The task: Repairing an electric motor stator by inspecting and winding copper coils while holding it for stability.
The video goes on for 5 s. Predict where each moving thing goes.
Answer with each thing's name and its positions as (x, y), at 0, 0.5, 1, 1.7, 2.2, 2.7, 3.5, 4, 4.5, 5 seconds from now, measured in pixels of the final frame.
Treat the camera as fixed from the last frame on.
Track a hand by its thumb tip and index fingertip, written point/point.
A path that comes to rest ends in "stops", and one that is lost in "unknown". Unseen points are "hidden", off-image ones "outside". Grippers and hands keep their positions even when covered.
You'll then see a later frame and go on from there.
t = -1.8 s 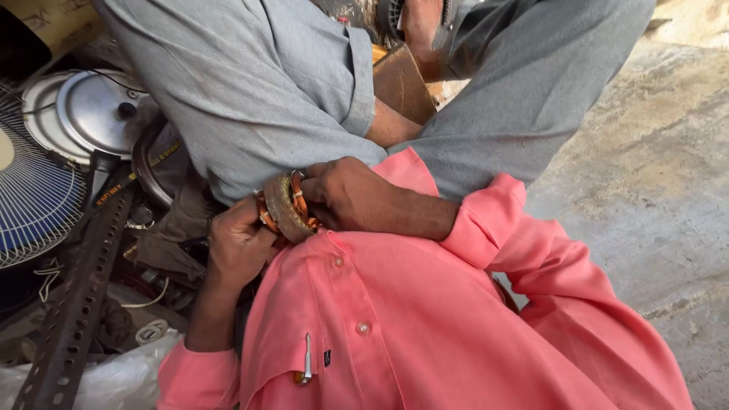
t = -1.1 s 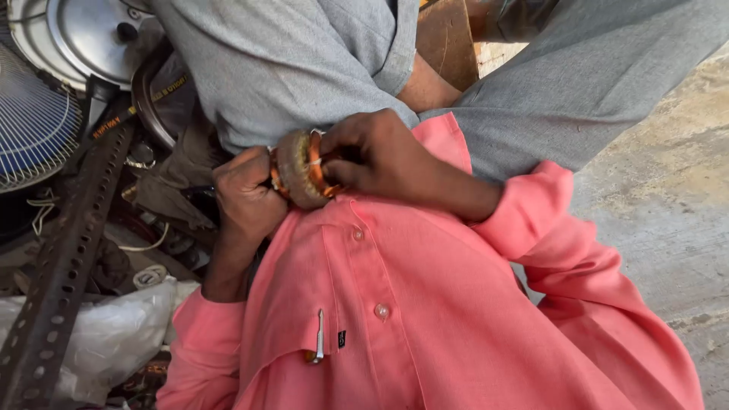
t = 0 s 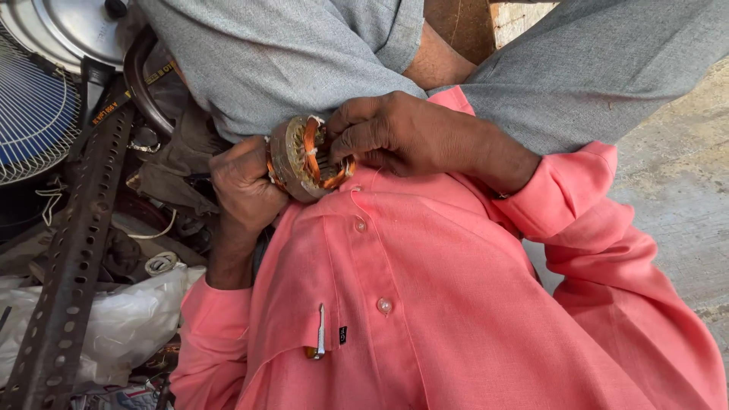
motor stator with copper coils: (303, 158) (300, 159) (305, 153) (293, 164) (290, 162) (288, 164) (287, 162) (288, 160) (289, 165) (288, 167)
left hand: (301, 158)/(286, 157) (298, 159)/(277, 166) (302, 157)/(275, 162) (289, 157)/(275, 149) (292, 161)/(271, 157) (295, 162)/(276, 150) (285, 159)/(265, 159) (293, 184)/(280, 167) (288, 165)/(270, 158) (301, 175)/(277, 155)
right hand: (359, 161)/(333, 156) (327, 157)/(327, 143) (334, 148)/(331, 140) (343, 164)/(312, 143) (340, 171)/(312, 160) (345, 168)/(315, 151) (337, 161)/(315, 135) (337, 166)/(322, 143) (330, 165)/(321, 147) (330, 170)/(322, 153)

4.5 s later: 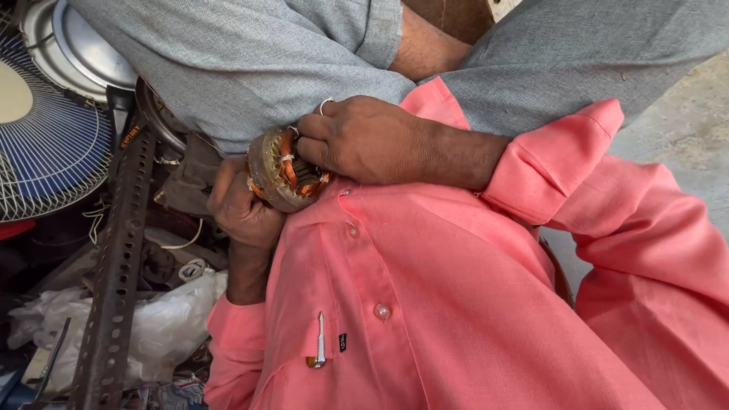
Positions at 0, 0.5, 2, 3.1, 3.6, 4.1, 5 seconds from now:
left hand: (286, 169)/(267, 164) (300, 177)/(273, 160) (287, 166)/(267, 158) (294, 173)/(267, 165) (294, 176)/(272, 167) (294, 171)/(266, 152) (294, 179)/(274, 169)
right hand: (322, 164)/(311, 148) (323, 169)/(314, 153) (323, 166)/(303, 145) (312, 174)/(293, 142) (312, 163)/(286, 141) (310, 169)/(279, 151) (316, 164)/(282, 148)

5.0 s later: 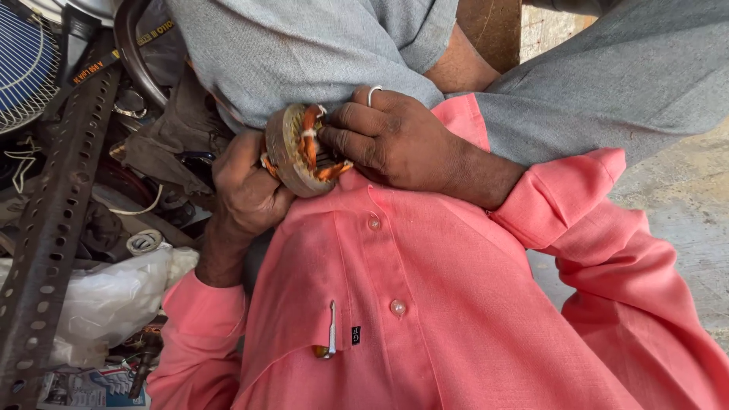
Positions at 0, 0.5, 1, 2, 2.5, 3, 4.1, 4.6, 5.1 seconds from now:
left hand: (312, 167)/(296, 152) (311, 158)/(290, 149) (316, 164)/(295, 147) (318, 167)/(317, 147) (323, 160)/(322, 133) (318, 160)/(303, 149) (323, 158)/(298, 143) stops
right hand: (346, 158)/(322, 133) (349, 155)/(327, 126) (354, 156)/(329, 128) (350, 160)/(328, 127) (350, 154)/(335, 122) (361, 156)/(338, 126) (354, 160)/(331, 125) (354, 158)/(330, 132) (352, 158)/(336, 133)

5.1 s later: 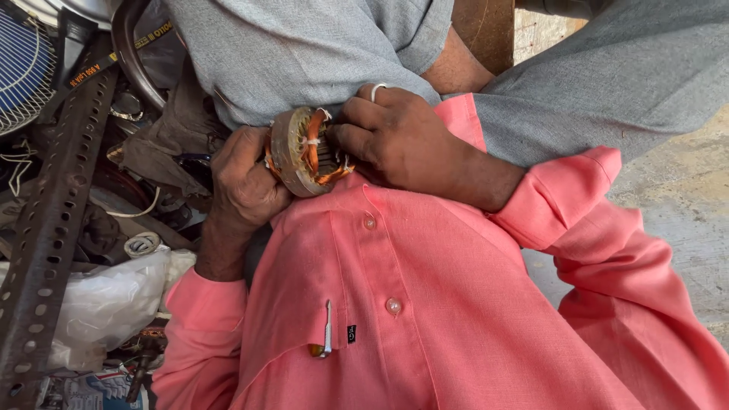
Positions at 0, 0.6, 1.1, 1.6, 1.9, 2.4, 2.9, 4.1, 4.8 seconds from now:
motor stator with copper coils: (304, 151) (300, 154) (301, 151) (296, 151) (303, 154) (302, 155) (301, 159) (322, 144) (323, 140)
right hand: (349, 158)/(333, 133) (322, 136)/(326, 107) (322, 126)/(325, 112) (321, 128)/(328, 109) (328, 126)/(331, 109) (363, 156)/(325, 138) (363, 170)/(334, 149) (368, 163)/(338, 131) (373, 154)/(342, 120)

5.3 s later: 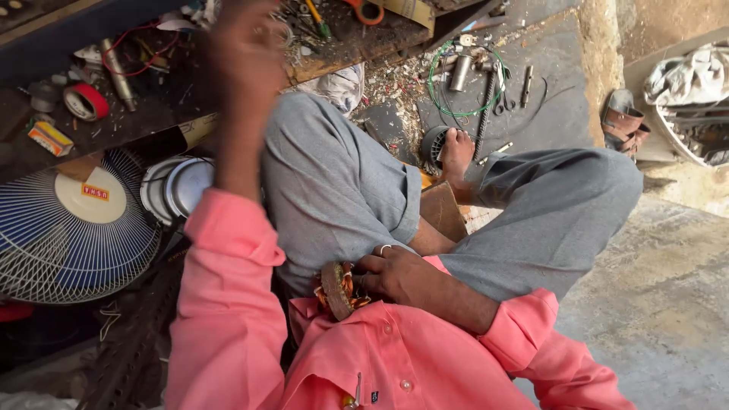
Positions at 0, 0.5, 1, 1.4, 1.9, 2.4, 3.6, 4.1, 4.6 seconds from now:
yellow insulation paper strip: (407, 10) (416, 16) (174, 56) (185, 119) (385, 230) (256, 193) (282, 165) (243, 124) (256, 55)
orange-handled scissors: (364, 9) (364, 9) (364, 9) (364, 9) (364, 9) hidden hidden hidden (390, 72)
left hand: (279, 18)/outside (407, 22)/(410, 8) (223, 69)/(184, 44) (225, 172)/(210, 151) (340, 224)/(338, 213) (248, 179)/(242, 177) (279, 176)/(279, 165) (253, 121)/(242, 94) (275, 37)/(272, 35)
right hand: (391, 269)/(372, 251) (409, 269)/(389, 253) (368, 293)/(344, 268) (373, 300)/(344, 269) (404, 217)/(400, 209) (458, 179)/(456, 172) (368, 164)/(368, 147) unknown

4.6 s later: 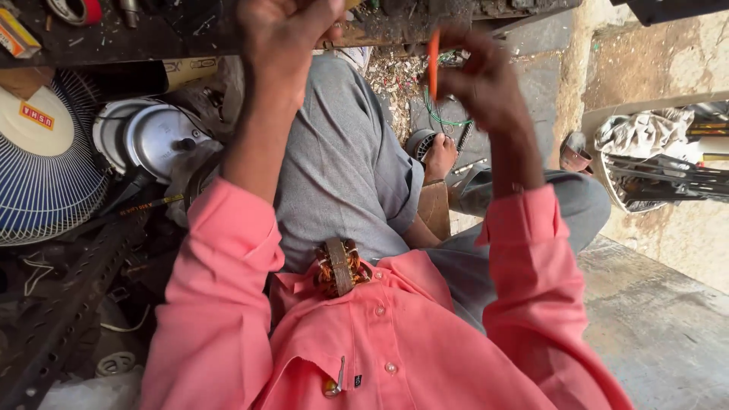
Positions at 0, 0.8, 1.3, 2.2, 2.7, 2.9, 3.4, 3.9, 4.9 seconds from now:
orange-handled scissors: (434, 59) (378, 56) (387, 26) (423, 24) hidden hidden hidden hidden hidden
small piece of insulation paper: hidden hidden hidden (383, 61) (374, 133) (384, 144) (363, 249) (354, 255) hidden
right hand: (437, 75)/(440, 31) (380, 79)/(372, 29) (385, 38)/(386, 12) (395, 67)/(399, 39) (375, 140)/(380, 121) (388, 155)/(391, 147) (370, 247)/(368, 237) (359, 263)/(357, 250) (403, 285)/(407, 286)

